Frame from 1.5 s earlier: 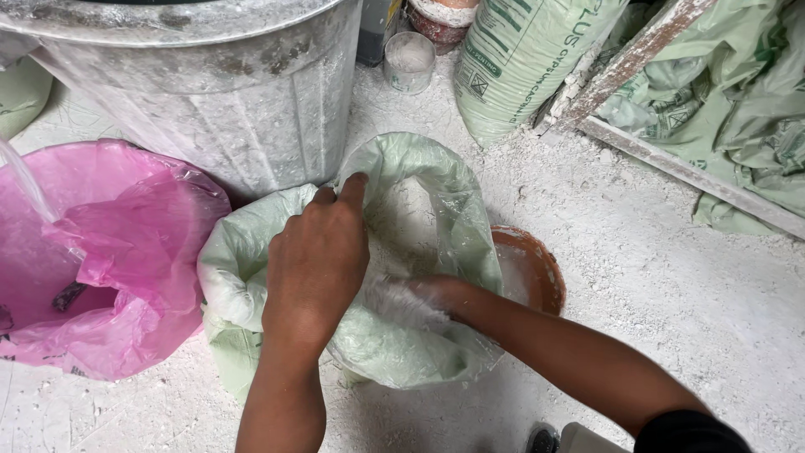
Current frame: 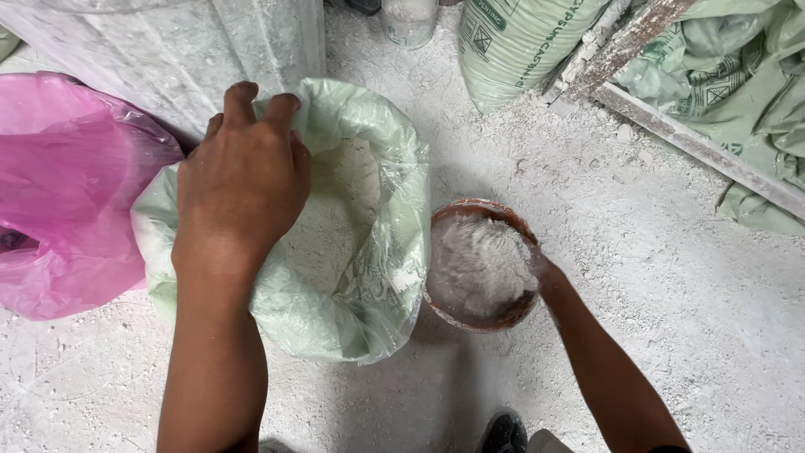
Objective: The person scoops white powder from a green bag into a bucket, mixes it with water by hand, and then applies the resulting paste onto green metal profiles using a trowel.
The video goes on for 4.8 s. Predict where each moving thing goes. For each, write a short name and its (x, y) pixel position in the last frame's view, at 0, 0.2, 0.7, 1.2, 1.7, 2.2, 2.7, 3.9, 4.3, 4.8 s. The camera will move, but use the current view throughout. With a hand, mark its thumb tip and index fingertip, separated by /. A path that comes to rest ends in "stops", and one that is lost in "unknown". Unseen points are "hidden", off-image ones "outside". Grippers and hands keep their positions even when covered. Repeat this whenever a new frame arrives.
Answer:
open green bag of white powder: (330, 224) (330, 226) (312, 242) (295, 236) (310, 234) (325, 244) (328, 229) (307, 242) stops
left hand: (291, 139)/(287, 102) (282, 143)/(278, 102) (246, 178)/(282, 124) (221, 182)/(258, 123) (246, 170)/(271, 122) (262, 147)/(274, 110) (280, 142)/(272, 112) (219, 191)/(259, 130) (209, 183)/(251, 122) (216, 195)/(258, 130)
right hand: (500, 234)/(493, 229) (508, 232)/(502, 231) (329, 209)/(345, 181) (337, 281)/(341, 274) (325, 215)/(315, 213) (385, 213)/(365, 201) (493, 254)/(481, 240) (345, 210)/(371, 168) (308, 278)/(308, 260) (317, 277)/(314, 255)

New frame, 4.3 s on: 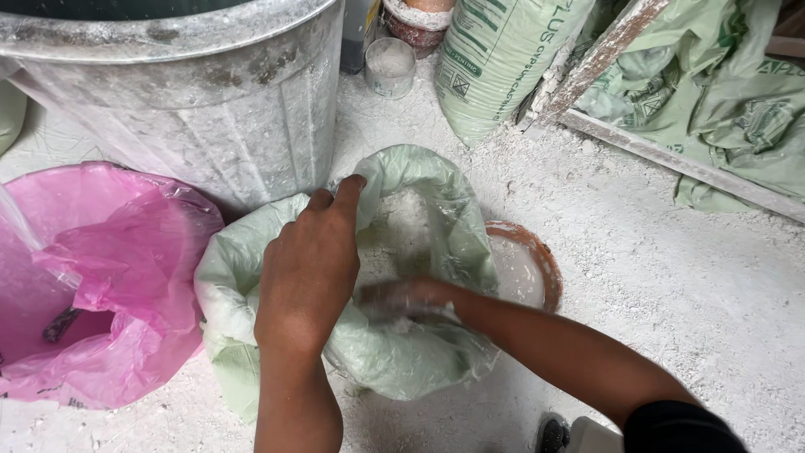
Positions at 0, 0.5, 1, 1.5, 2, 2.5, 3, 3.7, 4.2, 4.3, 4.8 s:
left hand: (327, 236)/(352, 180) (332, 245)/(356, 186) (354, 219)/(371, 175) (353, 212)/(365, 168) (384, 207)/(363, 177) (391, 208)/(365, 180) (336, 207)/(332, 182) (364, 217)/(344, 215) (375, 208)/(347, 186) (375, 208)/(344, 182) (367, 205)/(327, 177)
right hand: (367, 315)/(356, 300) (357, 317)/(345, 298) (389, 266)/(371, 263) (386, 255)/(368, 253) (505, 255)/(493, 254) (526, 256)/(520, 259) (401, 270)/(387, 241) (356, 299)/(362, 299) (372, 269)/(356, 268) (383, 260)/(364, 255) (506, 246)/(490, 243)

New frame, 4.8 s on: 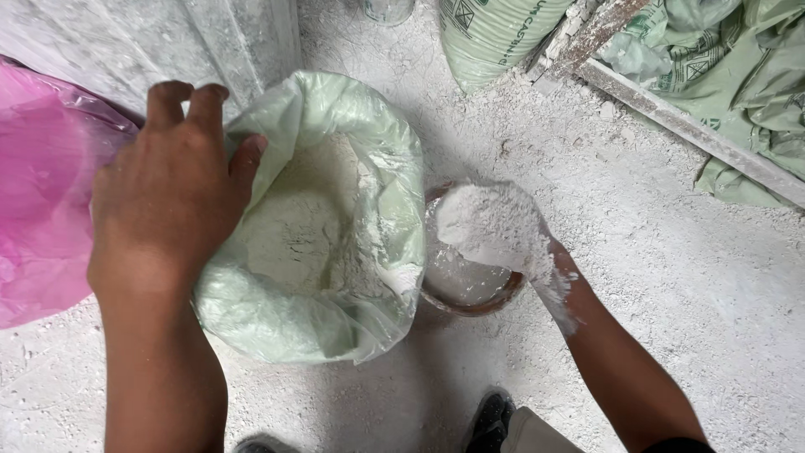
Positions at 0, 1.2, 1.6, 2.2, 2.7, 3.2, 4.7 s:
open green bag of white powder: (314, 220) (313, 183) (290, 215) (294, 227) (310, 230) (308, 235) (303, 227)
left hand: (258, 139)/(213, 96) (144, 116)/(149, 126) (205, 145)/(200, 153) (208, 160)/(215, 159) (235, 149)/(236, 156) (275, 145)/(231, 124) (236, 141)/(216, 150)
right hand: (480, 212)/(465, 206) (358, 137)/(381, 137) (335, 220)/(354, 213) (302, 211)/(318, 205) (290, 241)/(285, 247) (374, 205)/(362, 208) (301, 268)/(313, 246)

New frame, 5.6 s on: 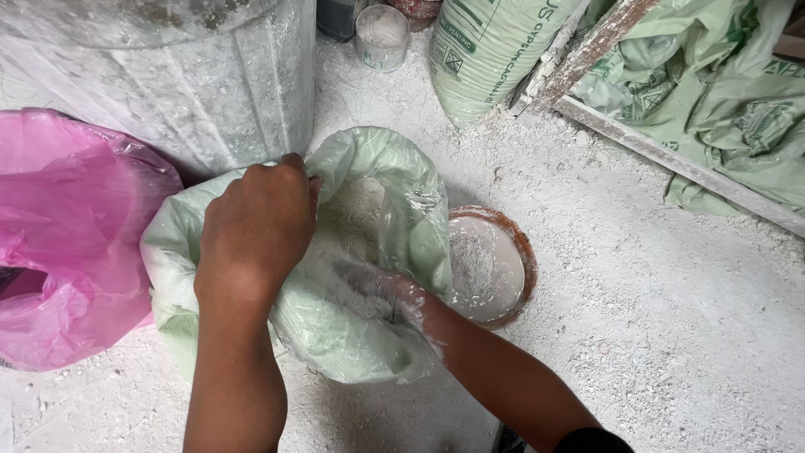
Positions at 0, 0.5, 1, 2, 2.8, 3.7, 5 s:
open green bag of white powder: (362, 257) (366, 259) (370, 258) (366, 255) (368, 256) (358, 243) (340, 218)
left hand: (316, 182)/(296, 186) (325, 180)/(298, 189) (333, 180)/(306, 191) (321, 180)/(296, 184) (346, 188)/(305, 176) (317, 171)/(270, 192) (223, 207)/(190, 225)
right hand: (315, 295)/(314, 292) (446, 247)/(441, 239) (495, 252)/(487, 242) (322, 292)/(309, 279) (487, 247)/(487, 253) (433, 184)/(446, 199) (452, 111)/(449, 96)

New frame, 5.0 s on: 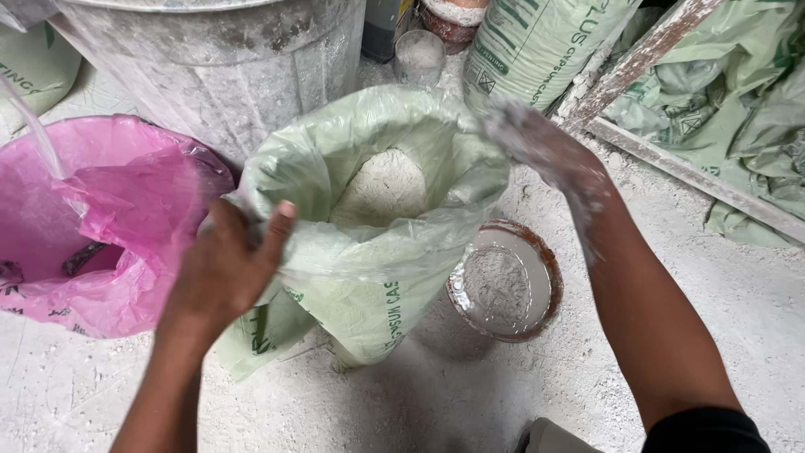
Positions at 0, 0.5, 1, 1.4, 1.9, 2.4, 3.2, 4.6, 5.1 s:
open green bag of white powder: (375, 224) (365, 227) (381, 235) (385, 238) (379, 245) (391, 244) (392, 252) (388, 248) (383, 248)
left hand: (275, 206)/(243, 222) (299, 235)/(301, 219) (311, 288)/(301, 288) (318, 281)/(338, 268) (343, 221)/(326, 224) (291, 177)/(318, 196) (357, 219)/(303, 172) (361, 241)/(338, 216) (388, 251)/(378, 224)
right hand: (486, 128)/(484, 114) (441, 157)/(437, 171) (426, 137)/(423, 121) (390, 132)/(399, 138) (419, 213)/(416, 213) (479, 188)/(480, 184) (358, 238)/(353, 249) (331, 252)/(338, 249) (393, 207)/(376, 214)

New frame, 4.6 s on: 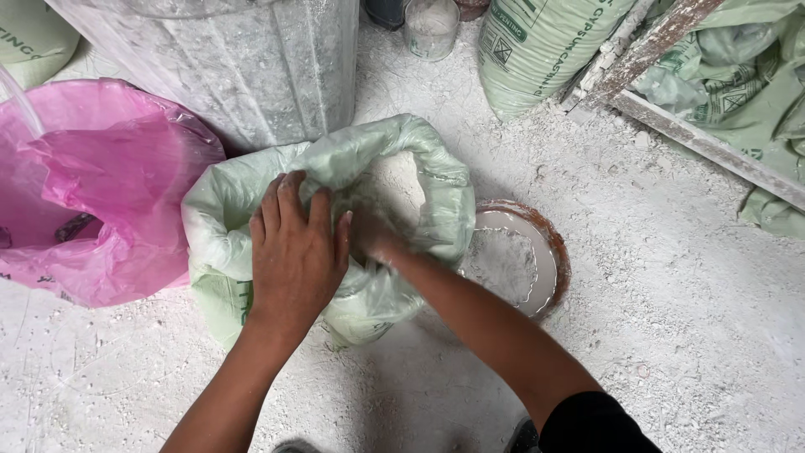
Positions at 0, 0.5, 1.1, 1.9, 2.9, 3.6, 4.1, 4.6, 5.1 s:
open green bag of white powder: (384, 226) (376, 225) (361, 215) stops
orange-brown mixing bucket: (508, 262) (508, 262) (508, 262) (502, 266) (650, 425) outside outside outside outside
left hand: (346, 217)/(322, 189) (372, 228)/(362, 199) (464, 326)/(462, 300) (455, 301)/(436, 281) (524, 434)/outside unknown
right hand: (326, 228)/(335, 226) (388, 182)/(370, 190) (517, 244)/(510, 238) (534, 234)/(544, 240) (747, 378)/(732, 382) outside outside outside outside

